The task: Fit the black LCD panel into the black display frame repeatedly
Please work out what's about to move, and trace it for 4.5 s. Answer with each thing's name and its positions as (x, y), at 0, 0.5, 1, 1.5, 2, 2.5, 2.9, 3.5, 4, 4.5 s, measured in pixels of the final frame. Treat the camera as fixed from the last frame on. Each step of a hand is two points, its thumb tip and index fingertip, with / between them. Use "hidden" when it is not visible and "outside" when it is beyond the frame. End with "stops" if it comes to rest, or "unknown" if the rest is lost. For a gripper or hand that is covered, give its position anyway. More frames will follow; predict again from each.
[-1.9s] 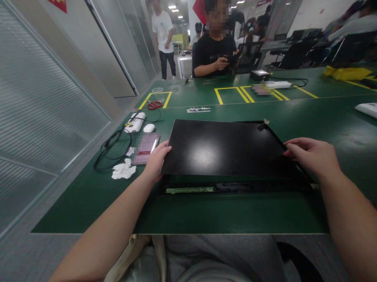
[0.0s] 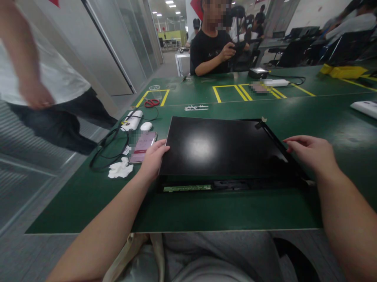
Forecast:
right hand: (289, 144)/(284, 144) (281, 150)/(276, 145) (282, 151)/(276, 146) stops

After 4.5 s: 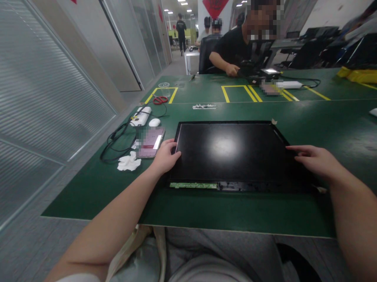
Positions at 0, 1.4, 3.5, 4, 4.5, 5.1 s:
left hand: (180, 153)/(181, 147) (173, 154)/(177, 140) (179, 142)/(175, 135) (180, 138)/(181, 134) (180, 137)/(188, 131) (182, 147)/(188, 128)

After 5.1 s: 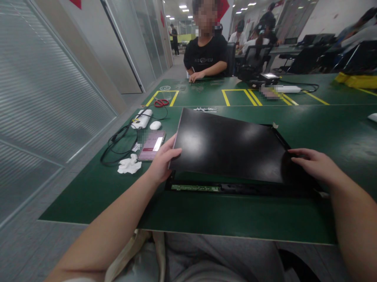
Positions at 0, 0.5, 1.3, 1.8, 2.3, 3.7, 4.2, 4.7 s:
black LCD panel: (232, 147) (234, 145) (234, 140) (248, 136) (252, 141) hidden hidden (321, 133)
left hand: (184, 150)/(189, 131) (184, 151)/(188, 130) (177, 148)/(180, 126) (175, 146)/(180, 124) (177, 147)/(184, 129) (190, 160)/(193, 152) (190, 162)/(193, 155) (188, 162)/(193, 156)
right hand: (289, 159)/(286, 154) (290, 155)/(290, 147) (296, 151)/(297, 146) (332, 140)/(311, 135) (335, 144)/(315, 139) unknown

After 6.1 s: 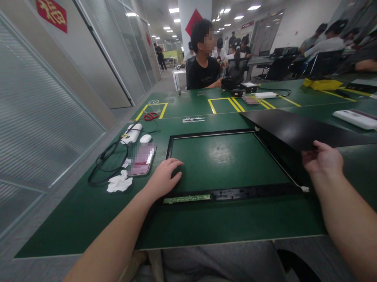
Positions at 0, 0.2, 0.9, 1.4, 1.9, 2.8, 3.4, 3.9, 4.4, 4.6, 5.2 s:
black LCD panel: hidden (294, 123) (249, 147) (216, 148) (211, 152) (215, 155) (217, 156) stops
left hand: (181, 173)/(184, 166) (180, 171)/(183, 164) (171, 158)/(174, 149) (158, 154)/(159, 140) (157, 153)/(159, 141) (167, 156)/(166, 146) (170, 157)/(170, 148) (172, 158)/(172, 148) (171, 159)/(171, 151) (170, 158)/(170, 151) (167, 152)/(168, 149)

